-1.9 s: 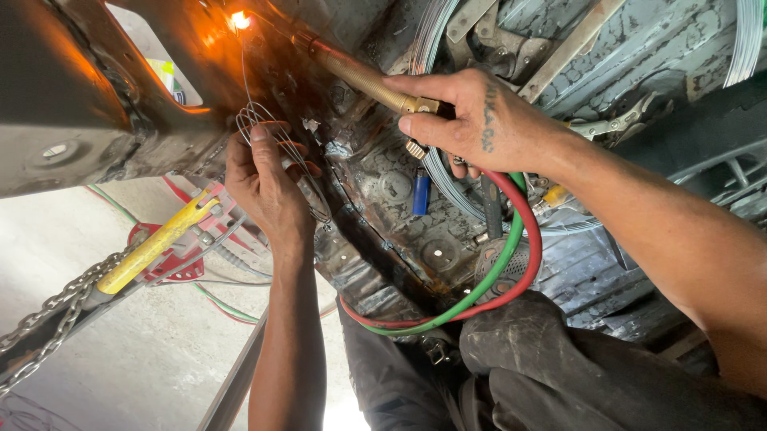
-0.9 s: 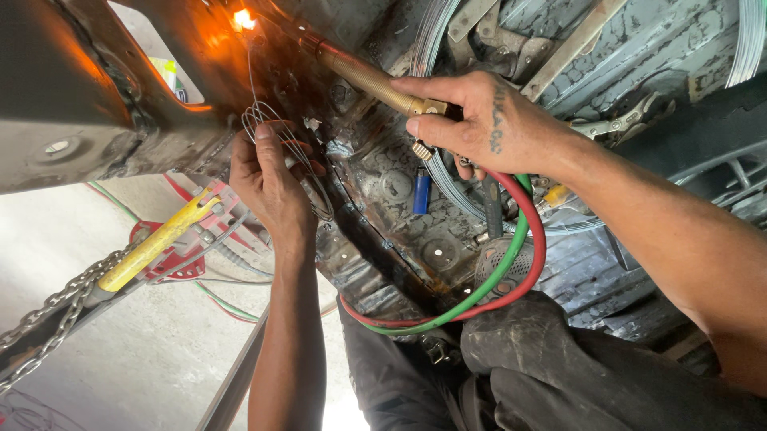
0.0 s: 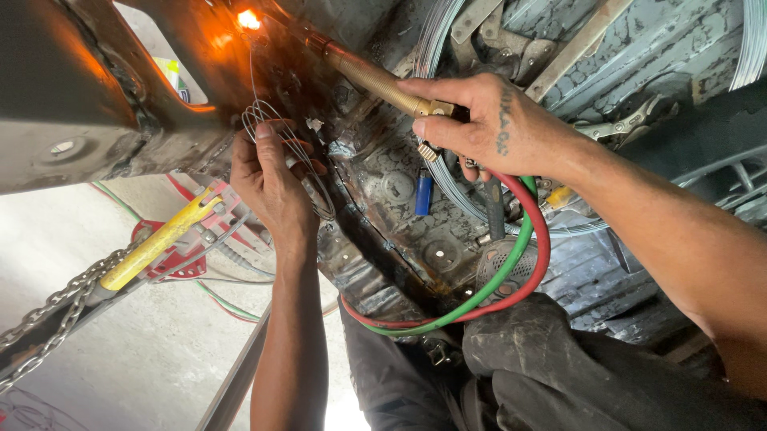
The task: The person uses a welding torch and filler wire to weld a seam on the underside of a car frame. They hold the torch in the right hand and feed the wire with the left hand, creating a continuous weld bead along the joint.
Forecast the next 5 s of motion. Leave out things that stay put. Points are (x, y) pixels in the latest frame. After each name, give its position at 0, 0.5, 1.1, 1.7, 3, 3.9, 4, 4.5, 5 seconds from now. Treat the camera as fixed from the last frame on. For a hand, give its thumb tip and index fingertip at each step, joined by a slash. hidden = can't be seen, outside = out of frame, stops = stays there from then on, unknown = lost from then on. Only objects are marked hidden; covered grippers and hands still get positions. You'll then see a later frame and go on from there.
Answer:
left hand: (258, 127)/(281, 126) (259, 126)/(281, 126) (257, 126)/(281, 126) (258, 125)/(280, 125) (260, 122)/(281, 124) (257, 123)/(278, 123) (258, 122)/(278, 123) (259, 118)/(281, 121) (257, 112)/(280, 117)

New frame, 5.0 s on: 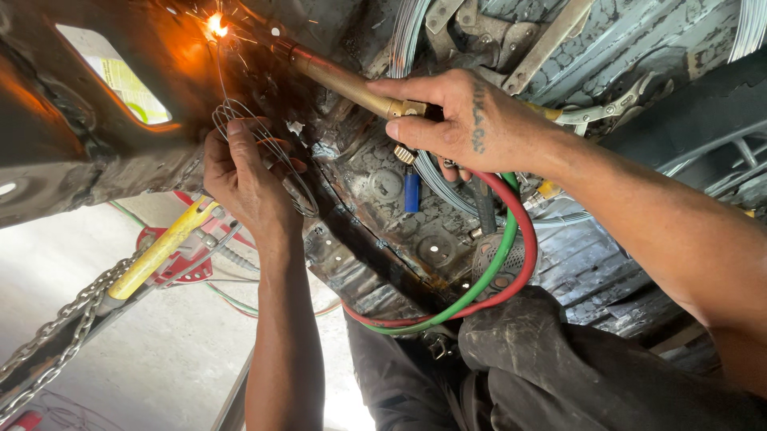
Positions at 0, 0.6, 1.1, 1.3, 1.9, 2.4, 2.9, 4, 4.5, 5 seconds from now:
brass welding torch with hoses: (370, 99) (371, 96) (372, 96) (372, 96) (370, 97) (370, 94) (367, 93) (383, 71) (369, 87) (372, 89)
small looped bundle of filler wire: (253, 136) (254, 134) (251, 131) (248, 130) (244, 128) (244, 126) (244, 124) (290, 113) (293, 120) (295, 123)
left hand: (229, 122)/(256, 124) (229, 120)/(254, 123) (228, 117)/(246, 119) (224, 116)/(244, 119) (222, 111)/(239, 111) (222, 110)/(236, 108) (224, 108)/(242, 114) (302, 113)/(300, 123) (306, 128)/(302, 131) (310, 133)/(305, 134)
right hand: (393, 133)/(369, 84) (394, 130)/(370, 83) (395, 128)/(373, 84) (395, 130)/(373, 83) (393, 127)/(367, 81) (394, 127)/(371, 80) (390, 123)/(366, 78) (410, 107)/(380, 59) (394, 121)/(370, 74) (397, 121)/(373, 76)

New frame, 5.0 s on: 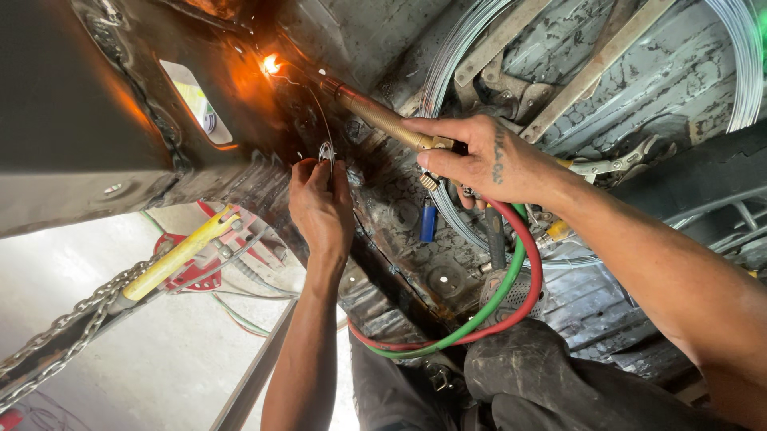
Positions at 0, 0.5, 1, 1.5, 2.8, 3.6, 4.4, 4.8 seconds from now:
small looped bundle of filler wire: (326, 153) (323, 149) (325, 149) (324, 147) (320, 140) stops
left hand: (338, 164)/(334, 164) (337, 162)/(331, 160) (339, 161)/(331, 163) (336, 160)/(329, 164) (329, 159)/(323, 156) stops

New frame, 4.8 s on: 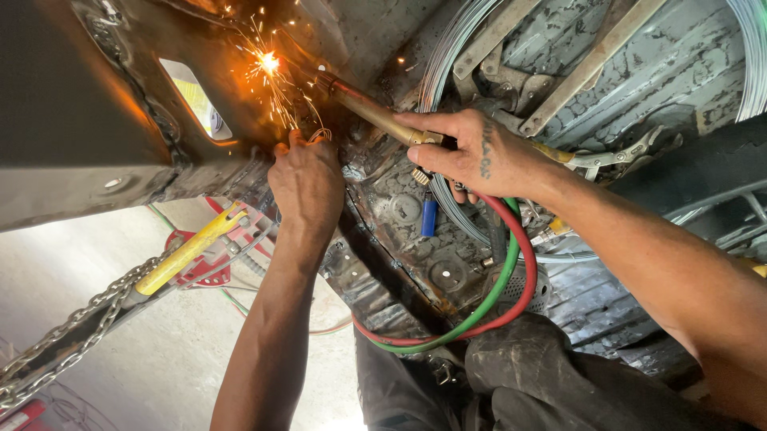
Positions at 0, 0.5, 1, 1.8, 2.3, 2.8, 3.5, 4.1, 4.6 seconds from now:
brass welding torch with hoses: (394, 126) (400, 126) (415, 134) (406, 137) stops
small looped bundle of filler wire: (320, 134) (321, 143) (311, 188) (323, 166) (325, 166) (327, 169) (333, 189) (327, 168) (327, 167)
left hand: (322, 157)/(320, 159) (328, 162)/(322, 163) (318, 201)/(322, 194) (331, 175)/(326, 176) (333, 175)/(328, 175) (335, 175)/(331, 175) (340, 197)/(338, 194) (335, 174)/(333, 174) (336, 173)/(333, 172)
right hand: (413, 157)/(396, 116) (423, 160)/(405, 114) (445, 184)/(426, 129) (428, 179)/(415, 132) (427, 179)/(417, 132) (431, 179)/(418, 133) stops

